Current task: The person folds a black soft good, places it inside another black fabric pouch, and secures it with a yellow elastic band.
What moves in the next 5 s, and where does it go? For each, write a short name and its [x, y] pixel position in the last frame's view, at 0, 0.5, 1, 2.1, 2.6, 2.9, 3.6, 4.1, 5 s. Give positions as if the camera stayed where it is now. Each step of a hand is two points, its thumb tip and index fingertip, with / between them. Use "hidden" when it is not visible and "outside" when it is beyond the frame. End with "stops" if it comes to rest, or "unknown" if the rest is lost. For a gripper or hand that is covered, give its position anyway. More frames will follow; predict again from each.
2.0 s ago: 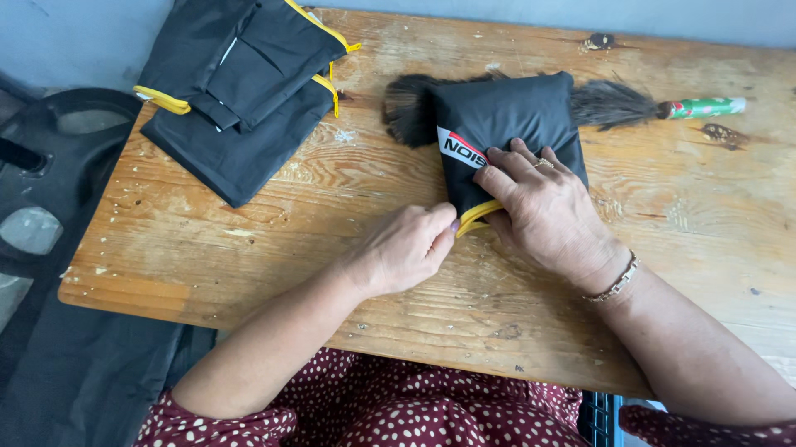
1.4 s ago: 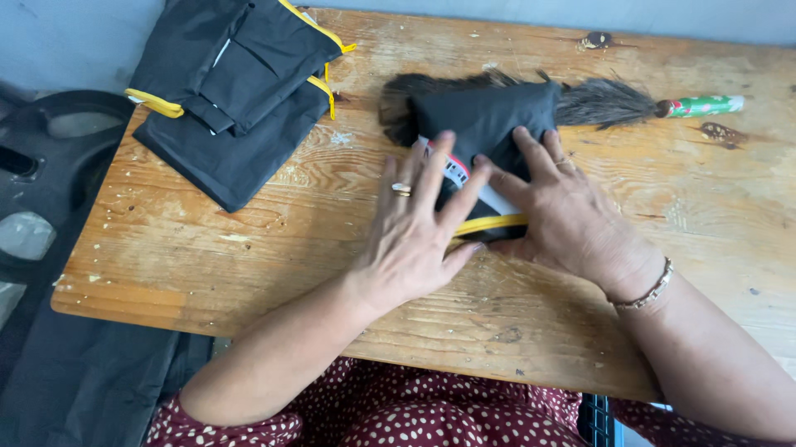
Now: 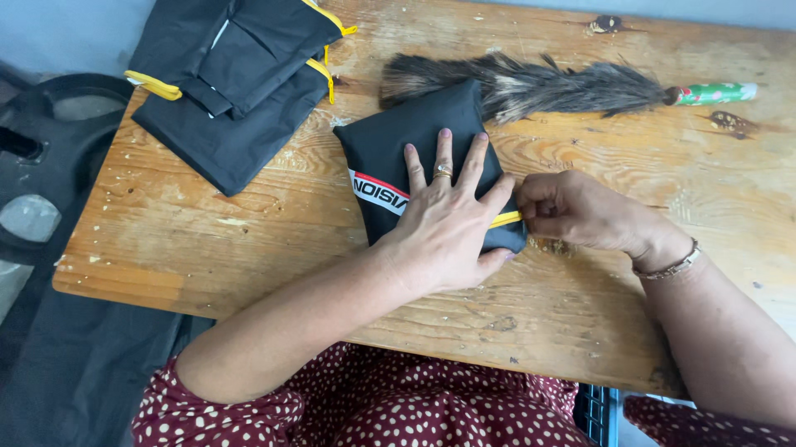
black VISION pouch with yellow zipper: [429, 178] [415, 179] [414, 182] [412, 178] [419, 179] [424, 175] [413, 168] [407, 172] [420, 191]
left hand: [507, 257]/[510, 179] [487, 257]/[484, 191] [483, 241]/[478, 179] [475, 138]/[445, 102] [504, 180]/[464, 123] [469, 240]/[500, 176] [452, 221]/[483, 168] [442, 186]/[452, 163] [433, 242]/[437, 247]
right hand: [528, 230]/[535, 225] [522, 231]/[529, 251] [514, 239]/[540, 246] [474, 245]/[459, 223] [489, 219]/[505, 213] [500, 221]/[509, 206] [486, 227]/[501, 226] [481, 243]/[502, 246] [463, 250]/[449, 204]

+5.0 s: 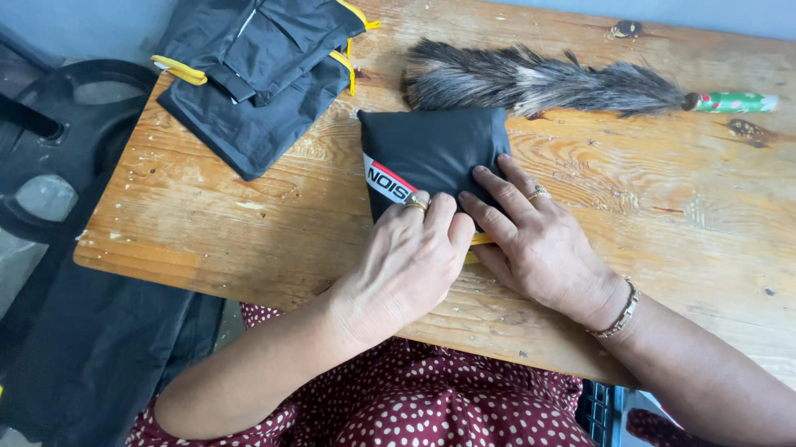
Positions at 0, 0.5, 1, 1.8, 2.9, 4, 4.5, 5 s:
black VISION pouch with yellow zipper: [438, 181] [450, 178] [469, 191] [460, 192] [451, 253] [536, 213] [502, 197] [505, 201]
left hand: [449, 232]/[453, 237] [483, 277]/[484, 280] [462, 274]/[469, 213] [484, 273]/[482, 210] [515, 267]/[468, 201] [498, 271]/[519, 152] [477, 248]/[481, 150] [490, 251]/[465, 152]
right hand: [477, 243]/[465, 196] [495, 224]/[493, 215] [546, 244]/[507, 205] [496, 217]/[494, 202] [548, 193]/[560, 176] [540, 275]/[569, 240] [509, 235]/[523, 182] [521, 234]/[524, 183]

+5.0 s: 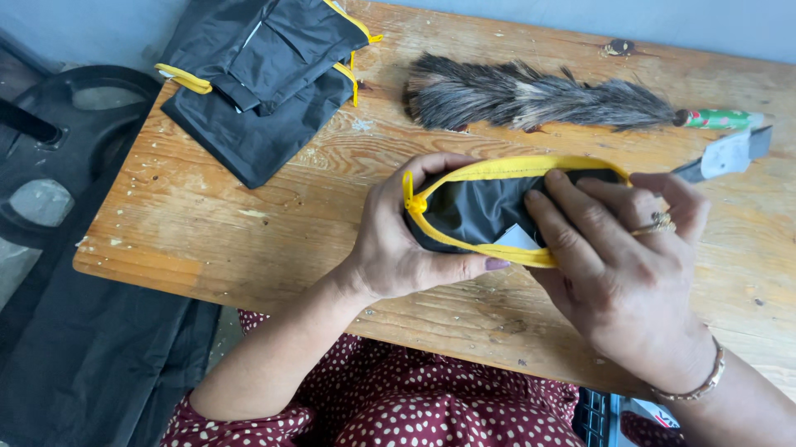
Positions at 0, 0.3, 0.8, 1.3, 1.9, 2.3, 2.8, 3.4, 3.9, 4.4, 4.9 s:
black VISION pouch with yellow zipper: [512, 214] [518, 221] [526, 217] [519, 214] [443, 205] [410, 233] [433, 236] [428, 241] [431, 255] [434, 255] [442, 237]
left hand: [498, 263]/[472, 166] [502, 255]/[483, 190] [491, 210]/[483, 198] [487, 209]/[468, 202] [516, 160]/[469, 142] [481, 205]/[464, 188] [513, 180]/[487, 180] [490, 164]/[484, 169] [505, 181]/[501, 180] [508, 180]/[504, 184] [482, 147]/[479, 155]
right hand: [528, 246]/[530, 197] [519, 257]/[527, 212] [542, 260]/[574, 210] [537, 264]/[595, 208] [524, 230]/[543, 251] [477, 241]/[483, 251] [474, 244]/[508, 202] [473, 247]/[508, 222] [540, 145]/[513, 169] [530, 181]/[527, 173] [523, 206]/[523, 212]

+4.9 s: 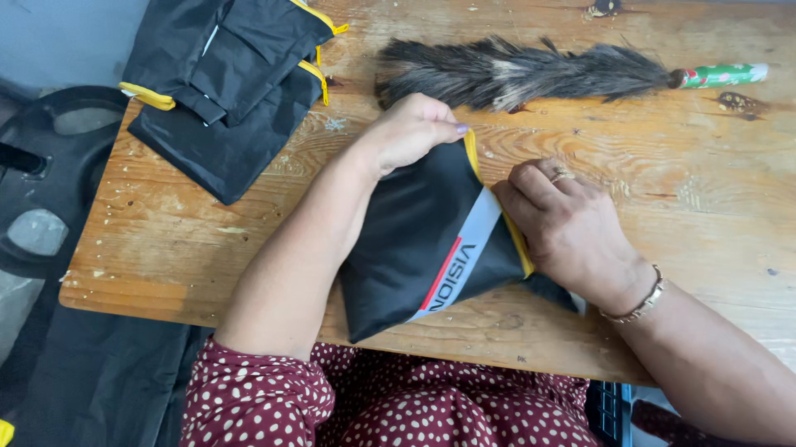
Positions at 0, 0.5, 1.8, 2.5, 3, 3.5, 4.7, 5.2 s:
black VISION pouch with yellow zipper: [428, 233] [423, 242] [447, 145] [439, 148] [456, 163] [452, 169] [448, 177] [444, 173]
left hand: [462, 132]/[460, 141] [475, 139]/[456, 152] [520, 140]/[511, 85] [508, 138]/[514, 84] [535, 187]/[548, 130] [523, 192]/[539, 135] [531, 199]/[527, 143] [524, 201]/[526, 145]
right hand: [505, 194]/[506, 200] [518, 215]/[499, 214] [539, 155]/[496, 145] [514, 197]/[496, 153] [508, 207]/[528, 169] [499, 204]/[504, 172] [535, 180]/[520, 164] [540, 222]/[552, 220]

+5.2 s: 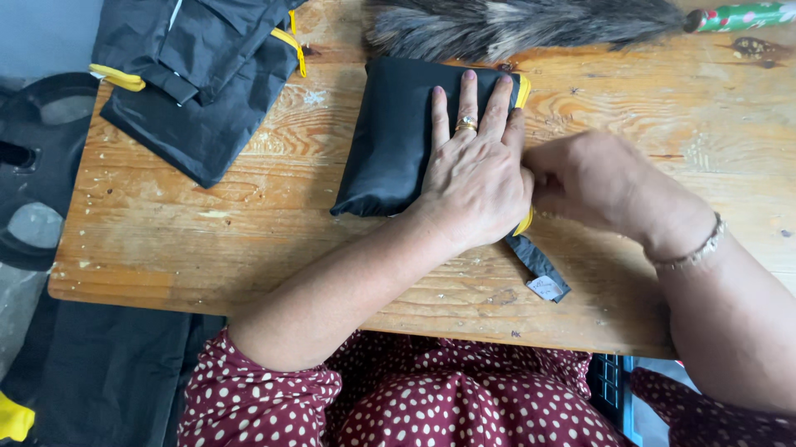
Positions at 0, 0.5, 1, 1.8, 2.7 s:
black VISION pouch with yellow zipper: [433, 144] [432, 142] [397, 121] [396, 119] [407, 120]
left hand: [517, 170]/[518, 108] [517, 162]/[522, 103] [477, 138]/[489, 83] [475, 153]/[490, 85] [482, 153]/[491, 78]
right hand: [535, 192]/[549, 189] [549, 227]/[557, 218] [499, 203]/[497, 195] [496, 198]/[487, 196] [473, 203]/[471, 198]

